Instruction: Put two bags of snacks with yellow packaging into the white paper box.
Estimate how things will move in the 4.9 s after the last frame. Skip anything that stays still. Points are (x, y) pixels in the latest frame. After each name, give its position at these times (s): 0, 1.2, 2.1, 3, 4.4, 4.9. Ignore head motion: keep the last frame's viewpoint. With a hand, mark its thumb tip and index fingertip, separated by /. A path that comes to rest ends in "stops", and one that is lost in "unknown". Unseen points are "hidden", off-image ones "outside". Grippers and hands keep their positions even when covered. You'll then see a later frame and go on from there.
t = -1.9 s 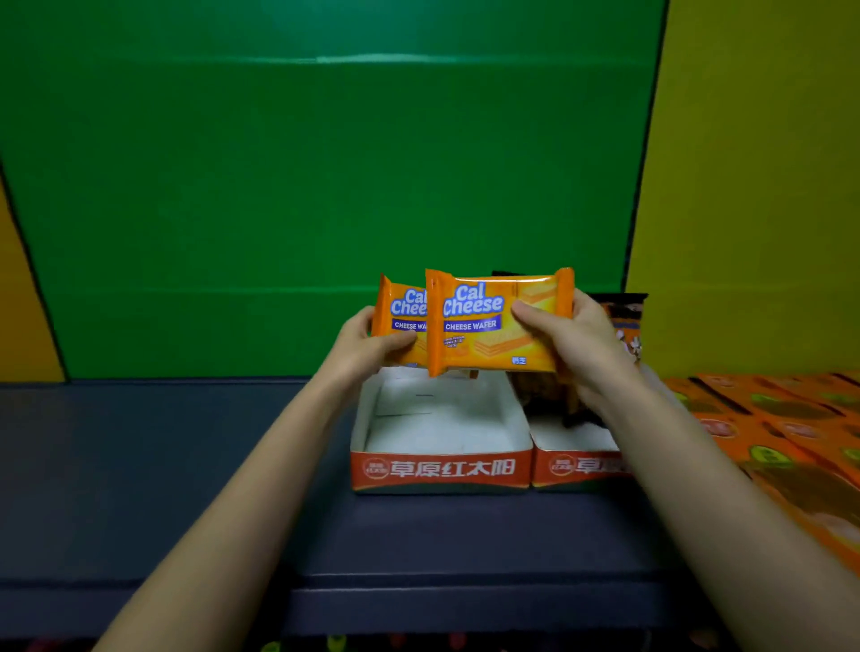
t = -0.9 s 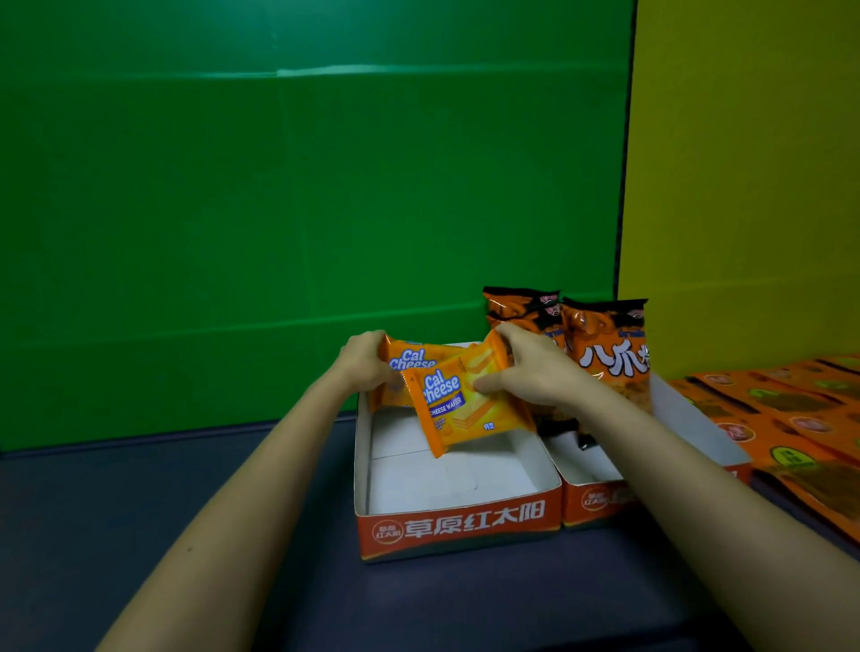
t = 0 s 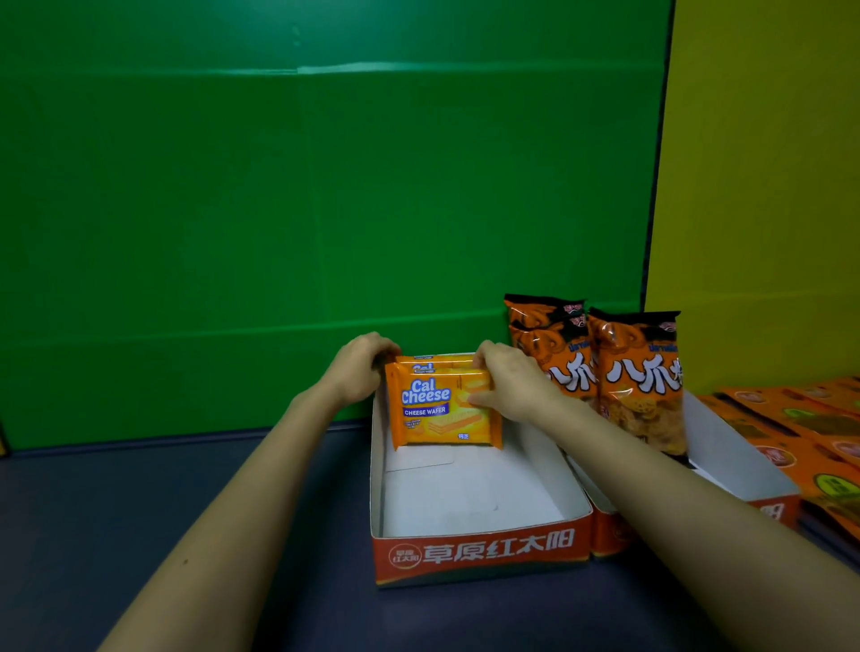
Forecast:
left hand: (374, 366)/(393, 352) (138, 508)/(144, 496) unknown
right hand: (468, 394)/(476, 362) (220, 484)/(222, 437) unknown

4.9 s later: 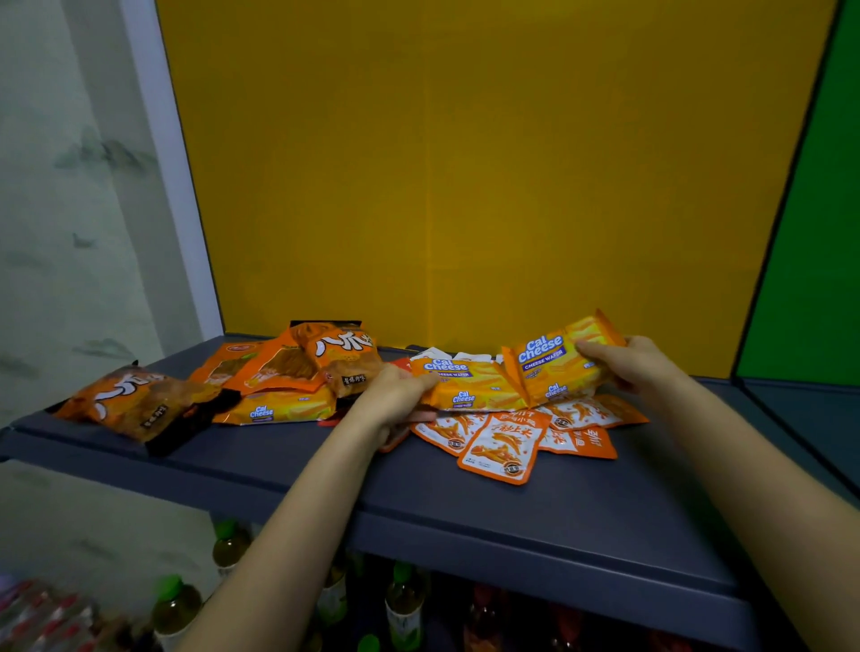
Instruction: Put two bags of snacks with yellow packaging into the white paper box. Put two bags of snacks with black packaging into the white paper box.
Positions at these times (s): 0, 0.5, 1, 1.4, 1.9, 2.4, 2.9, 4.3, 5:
yellow Cal Cheese wafer pack: (466, 383) (480, 375) (706, 375) outside outside outside outside outside hidden
yellow Cal Cheese wafer pack: (564, 360) (590, 361) outside outside hidden outside outside outside outside
left hand: (443, 372)/(432, 386) (461, 365)/(455, 374) (672, 368)/(668, 373) outside outside outside outside outside outside
right hand: (570, 342)/(588, 347) (605, 344)/(619, 351) outside outside unknown

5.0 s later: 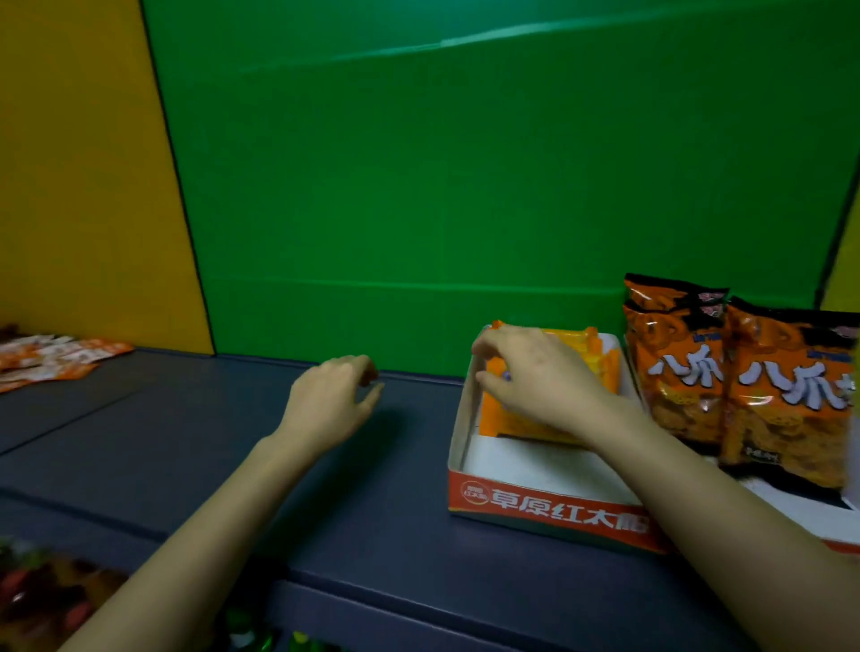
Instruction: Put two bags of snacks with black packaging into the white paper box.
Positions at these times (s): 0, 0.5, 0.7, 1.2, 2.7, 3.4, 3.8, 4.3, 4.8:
orange and black snack bag: hidden outside outside outside outside outside outside outside (67, 467)
left hand: (385, 371)/(376, 365) (71, 433)/(67, 428) outside outside outside outside outside outside outside/(101, 438)
right hand: (477, 363)/(471, 341) (150, 432)/(163, 409) outside/(9, 432) outside outside outside outside outside outside

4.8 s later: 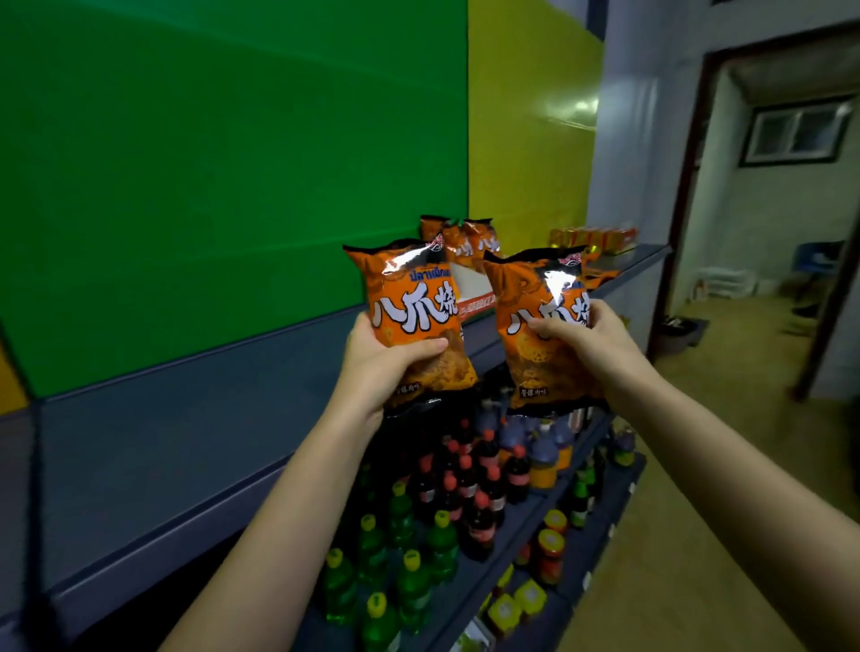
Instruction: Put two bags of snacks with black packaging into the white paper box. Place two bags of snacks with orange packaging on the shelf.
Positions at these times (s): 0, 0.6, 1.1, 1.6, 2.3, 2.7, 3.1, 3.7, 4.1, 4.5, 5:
orange and black snack bag: (411, 321) (492, 237) (501, 224) (487, 250) (488, 258) (479, 249) stops
orange and black snack bag: (547, 329) (579, 245) (562, 215) (538, 209) (511, 250) (508, 243) stops
left hand: (449, 339)/(407, 305) (514, 247)/(479, 231) (511, 234)/(492, 220) (499, 259)/(463, 240) (491, 246)/(472, 242) (481, 247)/(459, 237) (436, 278)/(416, 280) (170, 570)/(101, 616) unknown
right hand: (526, 319)/(553, 303) (566, 240)/(583, 229) (550, 212)/(554, 204) (528, 208)/(525, 201) (504, 251)/(505, 231) (511, 230)/(510, 199) (460, 279)/(438, 266) (243, 469)/(185, 452) outside unknown

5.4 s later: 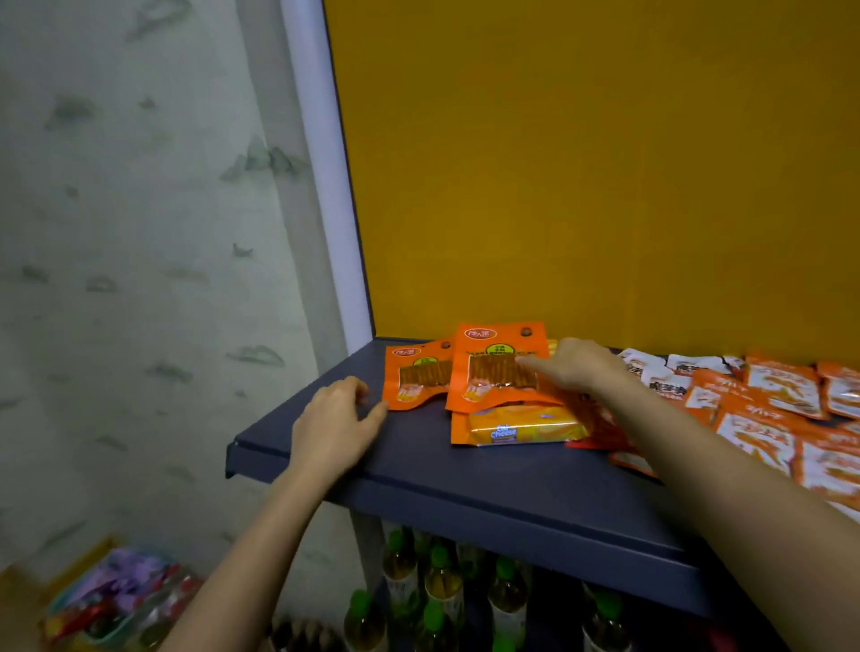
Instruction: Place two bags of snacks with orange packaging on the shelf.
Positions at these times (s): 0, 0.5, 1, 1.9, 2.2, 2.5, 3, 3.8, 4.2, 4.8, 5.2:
flat orange spicy strip packet: (418, 374) (427, 372) (429, 365) outside hidden hidden hidden hidden hidden hidden hidden
flat orange spicy strip packet: (500, 367) (553, 320) (606, 338) hidden hidden hidden hidden hidden hidden hidden hidden
left hand: (387, 394)/(369, 388) (411, 357)/(381, 374) (407, 356)/(401, 366) outside unknown
right hand: (515, 355)/(550, 373) (592, 302)/(589, 317) (660, 319)/(661, 333) unknown

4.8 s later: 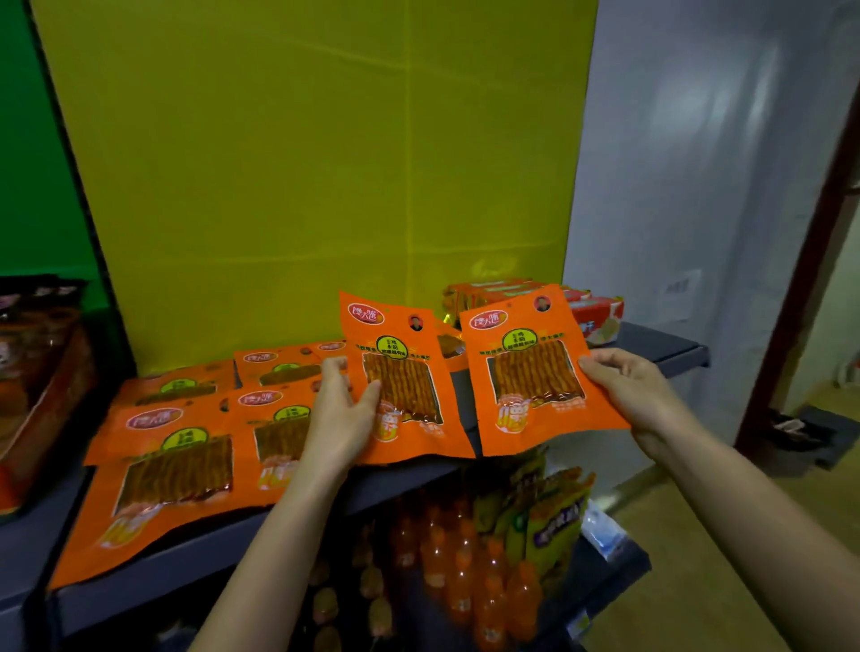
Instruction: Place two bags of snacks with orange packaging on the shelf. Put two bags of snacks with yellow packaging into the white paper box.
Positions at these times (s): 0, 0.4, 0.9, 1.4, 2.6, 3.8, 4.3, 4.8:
flat orange spicy strip packet: (402, 382) (425, 382) (444, 387) (457, 369) hidden hidden hidden hidden
flat orange spicy strip packet: (535, 370) (497, 361) (497, 373) (535, 367) hidden hidden hidden hidden
left hand: (378, 375)/(357, 350) (394, 379)/(369, 362) (396, 386)/(371, 370) (317, 469)/(287, 489) unknown
right hand: (577, 354)/(574, 360) (528, 343)/(521, 347) (519, 356)/(526, 362) (404, 415)/(386, 408) unknown

